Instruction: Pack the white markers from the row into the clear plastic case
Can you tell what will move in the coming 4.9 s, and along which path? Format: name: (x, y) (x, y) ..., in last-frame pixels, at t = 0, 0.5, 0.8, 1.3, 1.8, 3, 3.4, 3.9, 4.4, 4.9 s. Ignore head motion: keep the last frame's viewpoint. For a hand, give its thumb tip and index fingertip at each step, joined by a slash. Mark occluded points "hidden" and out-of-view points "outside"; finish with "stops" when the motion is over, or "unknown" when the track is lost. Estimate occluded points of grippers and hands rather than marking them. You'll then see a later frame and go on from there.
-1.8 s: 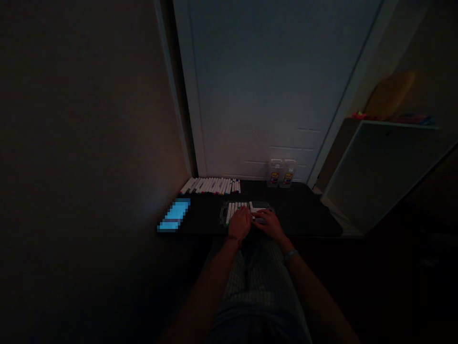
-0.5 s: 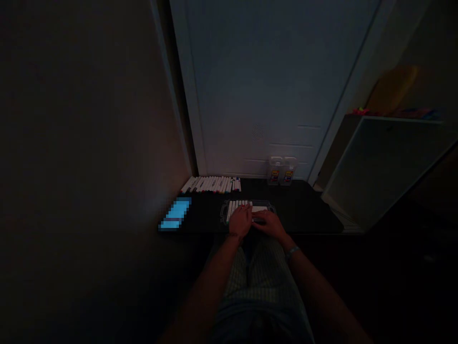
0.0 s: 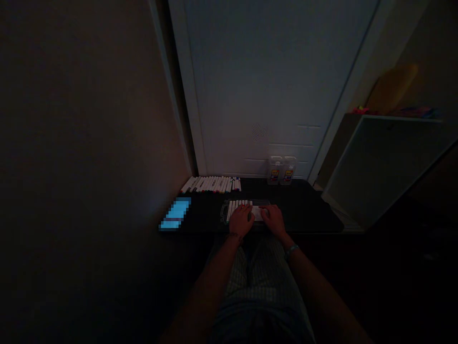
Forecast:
left hand: (253, 214)/(254, 207) (253, 215)/(249, 202) (253, 215)/(250, 203) (253, 215)/(249, 204) (250, 214)/(252, 204) (250, 215)/(253, 206) (250, 214)/(253, 205) (252, 215)/(254, 208) (252, 215)/(254, 209) (243, 215)/(249, 206)
right hand: (262, 211)/(260, 208) (260, 213)/(255, 203) (256, 208)/(251, 203) stops

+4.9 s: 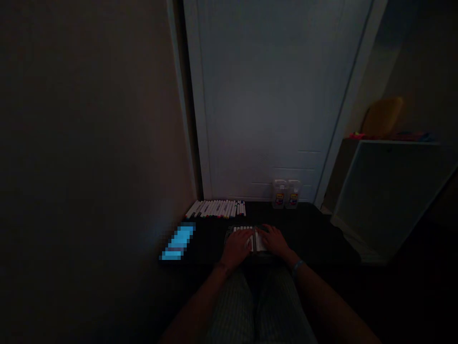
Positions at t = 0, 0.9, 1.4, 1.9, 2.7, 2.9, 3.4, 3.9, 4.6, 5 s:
white marker with pink cap: (244, 208) (244, 208) (244, 208) (244, 208) (244, 208) (244, 208) (246, 209) (261, 210) (251, 230) (255, 238)
left hand: (250, 246)/(256, 235) (245, 260)/(245, 238) (245, 259)/(244, 237) (245, 259)/(244, 237) (243, 263)/(242, 238) (243, 262)/(242, 238) (244, 261)/(242, 237) (245, 259)/(243, 237) (240, 235)/(240, 222) (242, 234)/(244, 233)
right hand: (265, 240)/(258, 230) (265, 240)/(257, 234) (254, 253)/(249, 244) (259, 245)/(255, 241) (246, 215)/(248, 212) (246, 213)/(248, 211) (245, 217)/(247, 210) (264, 217)/(259, 216) (268, 244)/(262, 235) (267, 242)/(263, 240)

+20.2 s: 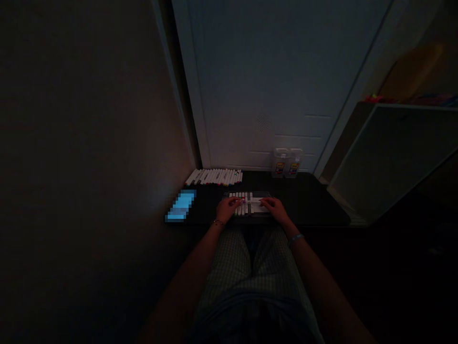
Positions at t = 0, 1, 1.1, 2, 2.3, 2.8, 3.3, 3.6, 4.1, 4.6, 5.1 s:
white marker with pink cap: (253, 200) (251, 198) (252, 200) (251, 197) (257, 193) (253, 200) (253, 203) (255, 200) (269, 198) stops
left hand: (242, 201)/(241, 201) (249, 197)/(249, 195) (254, 199)/(254, 196) (240, 193)/(240, 190) (248, 202)/(248, 200) (249, 207)/(249, 204) (249, 207)/(250, 204) (251, 207)/(252, 204) (252, 209)/(253, 205) (254, 215)/(253, 206) (254, 218)/(252, 199)
right hand: (263, 202)/(261, 203) (254, 205)/(252, 202) (254, 204)/(252, 200) (258, 201)/(257, 200) (266, 188)/(261, 186) (248, 200)/(244, 194) (247, 203)/(244, 198) (258, 197)/(255, 196) (281, 196)/(277, 198) (281, 195)/(278, 197) (278, 193)/(276, 195)

